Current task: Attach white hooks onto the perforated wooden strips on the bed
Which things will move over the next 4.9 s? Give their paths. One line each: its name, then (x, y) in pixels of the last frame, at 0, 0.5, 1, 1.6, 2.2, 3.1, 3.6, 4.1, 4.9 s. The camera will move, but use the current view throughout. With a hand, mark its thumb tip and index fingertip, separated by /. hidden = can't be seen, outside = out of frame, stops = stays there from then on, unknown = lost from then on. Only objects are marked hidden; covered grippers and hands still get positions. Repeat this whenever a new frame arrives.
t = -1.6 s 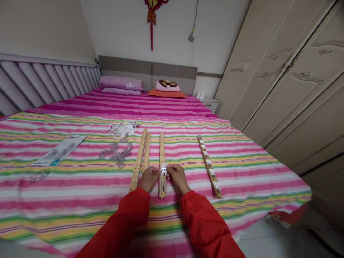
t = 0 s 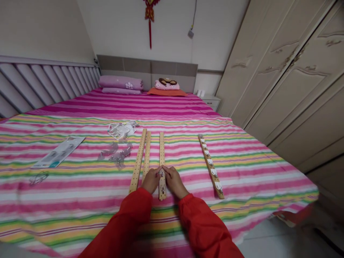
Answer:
clear adhesive hook: hidden hidden hidden (116, 159) (116, 159) (117, 161) (117, 156) (142, 162) (164, 167)
left hand: (160, 175)/(164, 167) (162, 175)/(163, 168) (163, 175)/(163, 166) (130, 171)/(133, 165) (117, 168)/(120, 166) (113, 162)/(113, 162) (115, 163)/(117, 160) (139, 158)/(138, 157) (164, 158)/(164, 160)
right hand: (165, 171)/(160, 166) (165, 174)/(161, 168) (163, 175)/(162, 168) (167, 173)/(166, 167) (167, 172)/(166, 169) (167, 171)/(167, 169) (167, 171)/(167, 169) (170, 168)/(168, 168) (168, 163)/(167, 163)

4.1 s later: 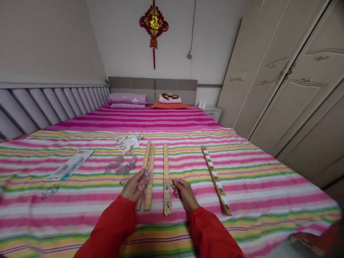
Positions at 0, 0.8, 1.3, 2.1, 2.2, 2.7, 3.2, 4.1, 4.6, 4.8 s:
clear adhesive hook: (147, 175) (168, 180) (168, 176) (169, 171) (170, 170) (168, 169) (167, 168) (167, 172) stops
left hand: (144, 171)/(143, 170) (168, 171)/(168, 173) (167, 170)/(168, 171) (167, 169)/(167, 169) (168, 169)/(169, 168) (164, 162)/(164, 162) (166, 168)/(164, 164) (168, 170)/(165, 171) (166, 171)/(164, 171) (166, 172)/(164, 171)
right hand: (174, 181)/(173, 181) (173, 176)/(171, 176) (173, 173)/(172, 175) (173, 166)/(173, 171) (173, 167)/(173, 167) (172, 171)/(174, 173) (172, 170)/(172, 172) (170, 173)/(172, 177) stops

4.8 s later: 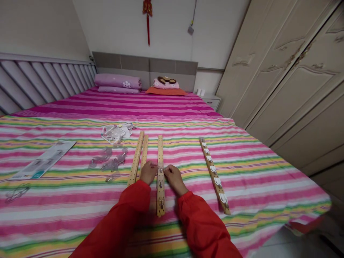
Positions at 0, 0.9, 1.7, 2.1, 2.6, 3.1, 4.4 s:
clear adhesive hook: (109, 178) (109, 178) (100, 182) (112, 181) (155, 182) (158, 171) (161, 155)
left hand: (160, 167)/(157, 166) (158, 170)/(162, 164) (112, 177)/(107, 174) (116, 179)/(116, 178) (150, 181)/(155, 183) (155, 170)/(152, 165) (162, 155)/(160, 155)
right hand: (164, 169)/(167, 174) (163, 170)/(160, 162) (168, 169)/(165, 165) (171, 170)/(169, 169) (159, 173)/(159, 180) (163, 172)/(165, 169) (166, 152)/(166, 153)

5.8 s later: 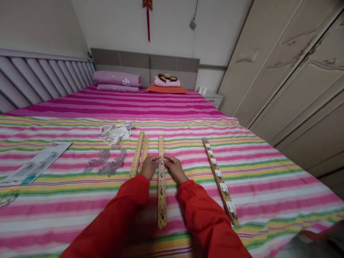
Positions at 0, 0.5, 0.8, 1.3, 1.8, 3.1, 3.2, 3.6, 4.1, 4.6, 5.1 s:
perforated wooden strip: (162, 175) (162, 175) (161, 175) (161, 194) (162, 200) stops
clear adhesive hook: (162, 161) (161, 161) (161, 161) (161, 176) (162, 183) stops
clear adhesive hook: hidden hidden hidden hidden (98, 174) (101, 172) (101, 171) (106, 167) (133, 164) (160, 169) (162, 164)
left hand: (160, 162)/(161, 158) (164, 163)/(165, 158) (163, 164)/(163, 158) (161, 179)/(165, 173) unknown
right hand: (164, 161)/(163, 155) (162, 162)/(159, 156) (162, 163)/(160, 157) (162, 179)/(158, 172) (164, 183)/(163, 171) (166, 181)/(166, 173) (166, 181)/(166, 173) (166, 182)/(167, 173) (169, 179)/(169, 175) (163, 175)/(162, 171) (166, 164)/(166, 167)

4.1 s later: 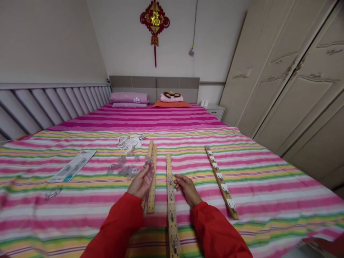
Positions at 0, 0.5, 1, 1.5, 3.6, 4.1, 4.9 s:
clear adhesive hook: (149, 163) (169, 167) (170, 164) (170, 167) (169, 170) (170, 171) (170, 174)
left hand: (148, 167)/(148, 162) (168, 171)/(166, 169) (170, 168)/(168, 164) (171, 168)/(169, 166) (169, 172)/(172, 167) (168, 173)/(167, 165) (141, 174)/(142, 169)
right hand: (177, 178)/(176, 176) (172, 171)/(171, 170) (173, 164)/(174, 167) (173, 167)/(173, 166) (169, 170)/(166, 165) (171, 173)/(172, 163) (174, 172)/(175, 169)

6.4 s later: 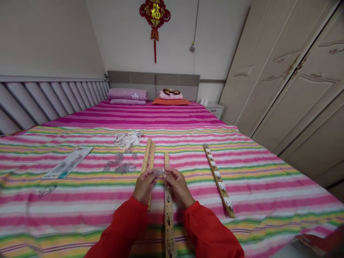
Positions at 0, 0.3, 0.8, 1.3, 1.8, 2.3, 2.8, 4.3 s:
clear adhesive hook: (159, 173) (162, 173) (164, 176) (165, 175) (167, 172) (168, 161) (168, 157) (167, 161)
left hand: (159, 171)/(156, 170) (158, 175)/(160, 173) (161, 174)/(161, 171) (166, 175)/(161, 175) (168, 172)/(166, 170) (169, 161)/(165, 161) (167, 157)/(165, 158) (168, 161)/(170, 158)
right hand: (164, 174)/(164, 169) (169, 171)/(165, 172) (167, 177)/(167, 175) (167, 175)/(168, 173) (169, 172)/(167, 166) (171, 160)/(172, 161) (171, 157)/(170, 156) (168, 160)/(164, 158)

